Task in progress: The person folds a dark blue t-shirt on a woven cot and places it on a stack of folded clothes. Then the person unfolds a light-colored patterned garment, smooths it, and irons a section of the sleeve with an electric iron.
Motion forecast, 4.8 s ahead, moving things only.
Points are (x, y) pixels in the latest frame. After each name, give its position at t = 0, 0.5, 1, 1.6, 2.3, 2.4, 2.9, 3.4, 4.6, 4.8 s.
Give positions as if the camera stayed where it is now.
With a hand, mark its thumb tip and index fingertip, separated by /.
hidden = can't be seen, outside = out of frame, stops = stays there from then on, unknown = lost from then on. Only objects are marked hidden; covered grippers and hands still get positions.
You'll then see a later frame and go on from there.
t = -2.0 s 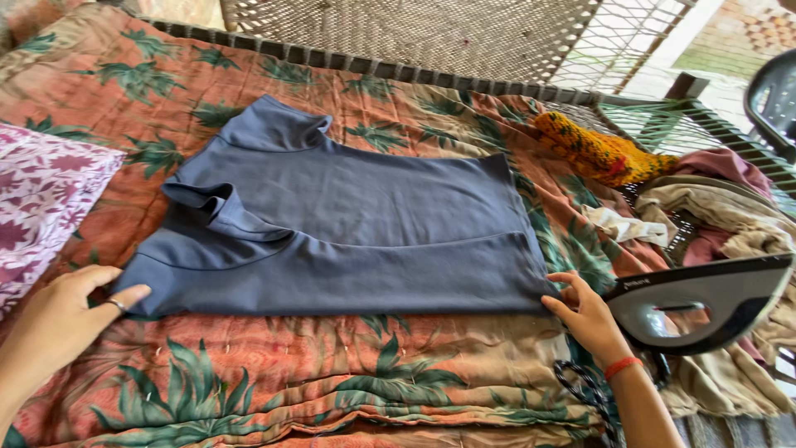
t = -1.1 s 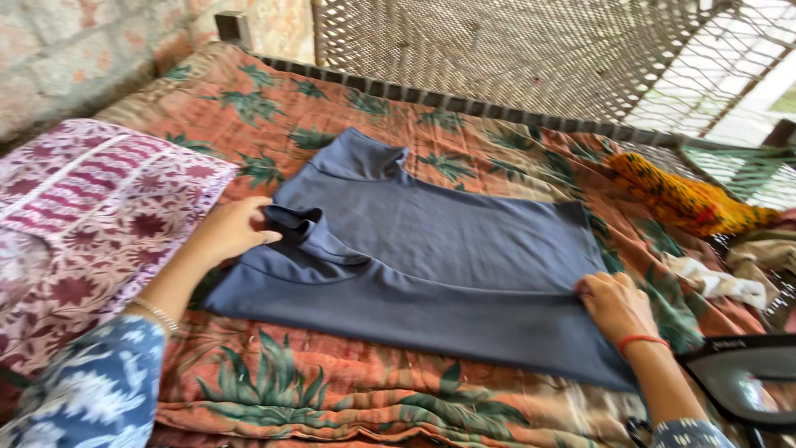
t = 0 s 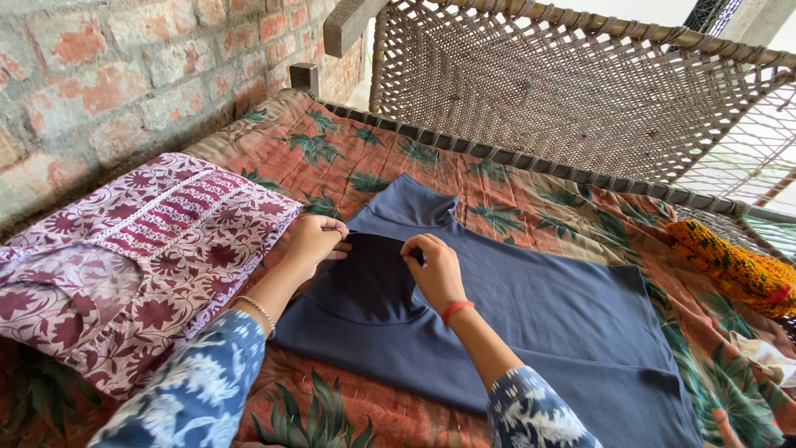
dark blue t-shirt: (479, 311) (478, 318) (477, 317) (477, 318) (461, 310) (457, 309) (455, 309) (463, 312) (474, 318) (477, 315)
left hand: (345, 231)/(348, 231) (302, 308)/(290, 312) (330, 287)/(312, 276) (334, 289)/(321, 269) (321, 291)/(310, 271) (314, 293)/(304, 276) (310, 295)/(306, 282) (331, 279)/(330, 270) (365, 295)/(356, 263) (408, 285)/(403, 260)
right hand: (406, 259)/(405, 253) (389, 363)/(374, 350) (417, 318)/(416, 308) (425, 327)/(414, 312) (637, 386)/(660, 373) (659, 401)/(685, 396) (704, 445)/outside (670, 383)/(672, 371) (621, 357)/(648, 334) (610, 311)/(617, 299)

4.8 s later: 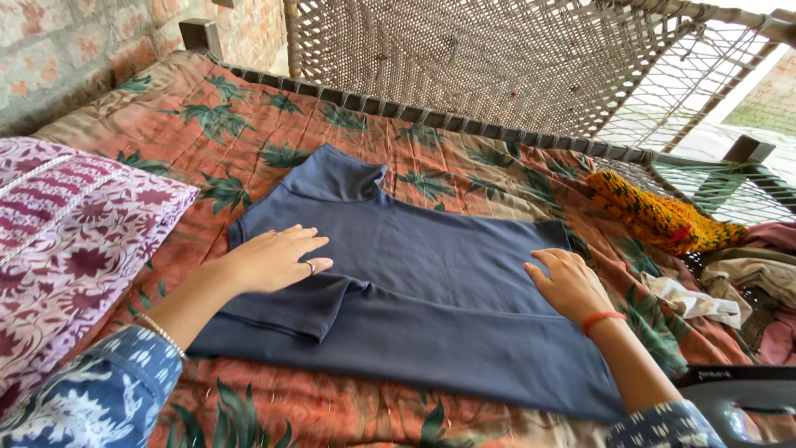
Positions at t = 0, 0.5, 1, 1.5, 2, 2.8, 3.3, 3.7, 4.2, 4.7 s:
dark blue t-shirt: (400, 289) (410, 277) (414, 279) (399, 307) (402, 317) (411, 321) (408, 312) (406, 309) (425, 306) (412, 315)
left hand: (321, 266)/(317, 239) (317, 170)/(305, 155) (333, 153)/(331, 145) (242, 271)/(252, 250) (271, 249)/(276, 226) (258, 227)/(240, 237) (260, 230)/(238, 240) (258, 227)/(241, 211) (229, 334)/(230, 317) (265, 204)/(255, 203)
right hand: (529, 269)/(536, 255) (544, 230)/(547, 211) (553, 226)/(549, 221) (579, 313)/(578, 304) (566, 310)/(560, 302) (565, 287)/(578, 273) (566, 274)/(575, 268) (529, 259)/(530, 248) (314, 297)/(307, 266) (352, 247)/(359, 234)

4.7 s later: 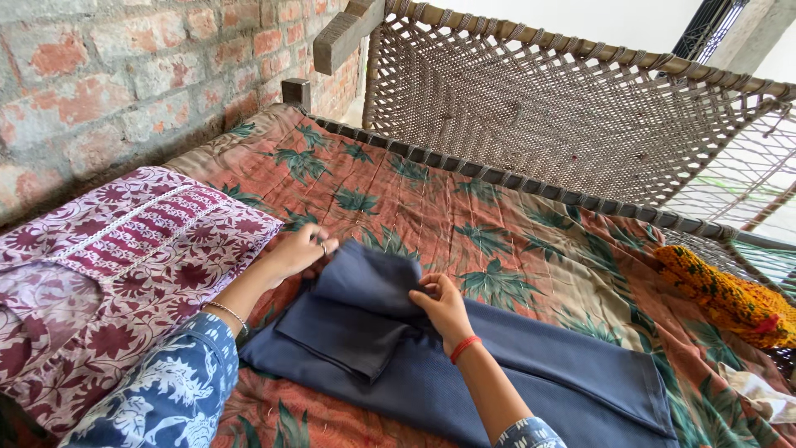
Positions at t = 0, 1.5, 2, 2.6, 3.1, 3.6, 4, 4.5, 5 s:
dark blue t-shirt: (463, 371) (451, 374) (459, 372) (457, 370) (469, 368) (471, 367) (455, 371) (444, 365) (440, 364)
left hand: (336, 245)/(327, 242) (331, 266)/(325, 253) (329, 291)/(336, 268) (350, 282)/(352, 264) (344, 262)/(356, 253) (388, 312)/(387, 276) (384, 322)/(382, 282) stops
right hand: (409, 293)/(417, 281) (407, 295)/(422, 274) (413, 297)/(421, 274) (409, 295)/(415, 278) (415, 286)/(415, 277) (391, 303)/(403, 284) (517, 350)/(532, 319) (639, 364)/(666, 347) (642, 382)/(673, 394)

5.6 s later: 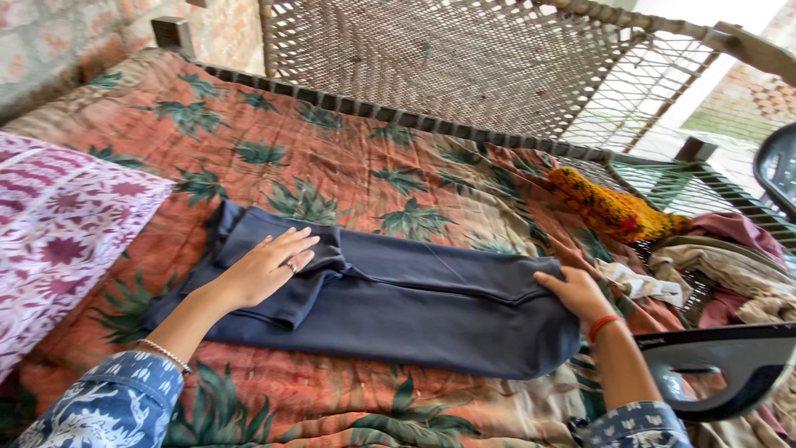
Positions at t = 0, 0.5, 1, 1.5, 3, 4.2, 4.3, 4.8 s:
dark blue t-shirt: (371, 292) (304, 277) (286, 288) (300, 289) (311, 200) (338, 302) (337, 298) (339, 309)
left hand: (306, 259)/(313, 238) (192, 229)/(227, 246) (194, 220)/(227, 249) (220, 247)/(222, 246) (236, 135)/(242, 127) (254, 351)/(258, 341) (248, 359)/(251, 352) (240, 401)/(252, 361)
right hand: (537, 275)/(534, 283) (297, 190)/(314, 185) (225, 222)/(223, 210) (218, 229)/(210, 218) (418, 168)/(420, 149) (412, 358)/(409, 350) (412, 368)/(409, 360) (429, 317)/(433, 306)

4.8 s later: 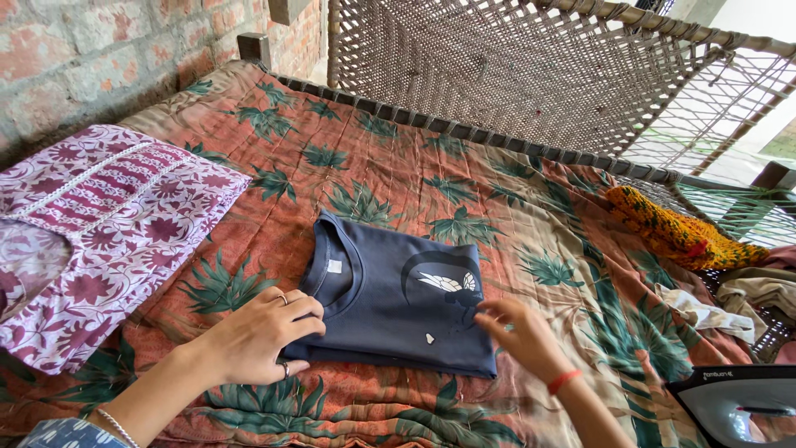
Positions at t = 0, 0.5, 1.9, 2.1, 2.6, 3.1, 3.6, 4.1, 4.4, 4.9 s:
dark blue t-shirt: (396, 296) (394, 294) (59, 203) (51, 198) (72, 211) (138, 214) stops
beige patterned garment: (761, 296) (761, 296) (761, 296) (761, 296) (761, 296) (761, 296) (761, 296) (761, 296) (761, 296) outside
left hand: (303, 370)/(315, 336) (329, 270)/(322, 273) (18, 245)/(20, 240) (13, 249)/outside outside (240, 252)/(227, 212) (515, 312)/(502, 268) (510, 314)/(505, 273) (509, 317)/(506, 275) (507, 318)/(503, 279)
right hand: (477, 316)/(481, 307) (457, 274)/(459, 283) (198, 207)/(199, 186) (203, 211)/(203, 189) (321, 245)/(324, 226) (503, 310)/(506, 287) (550, 324)/(570, 296) outside outside outside

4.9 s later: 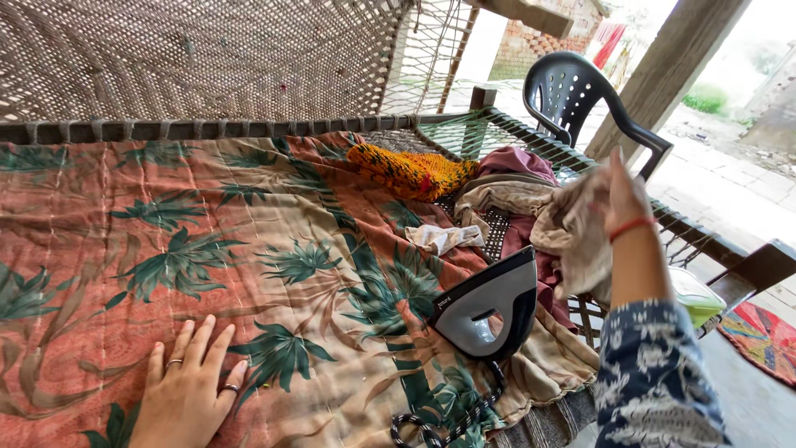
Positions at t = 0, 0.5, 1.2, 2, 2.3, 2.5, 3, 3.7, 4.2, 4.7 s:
beige patterned garment: (578, 230) (251, 223) (54, 320) (53, 366) (14, 403) (30, 421) (130, 378) (115, 340) (165, 352) (133, 388)
left hand: (242, 367)/(225, 324) (201, 348)/(135, 306) outside outside outside outside (46, 417)/(34, 371) outside (212, 347)/(190, 305) (127, 363)/(144, 336)
right hand: (615, 153)/(599, 171) (159, 106)/(158, 88) (299, 269)/(291, 259) (367, 197)/(346, 188) (325, 230)/(345, 192) (154, 323)/(191, 235) (262, 222)/(244, 199) (342, 201)/(332, 193) (260, 322)/(273, 298) (182, 360)/(196, 335)

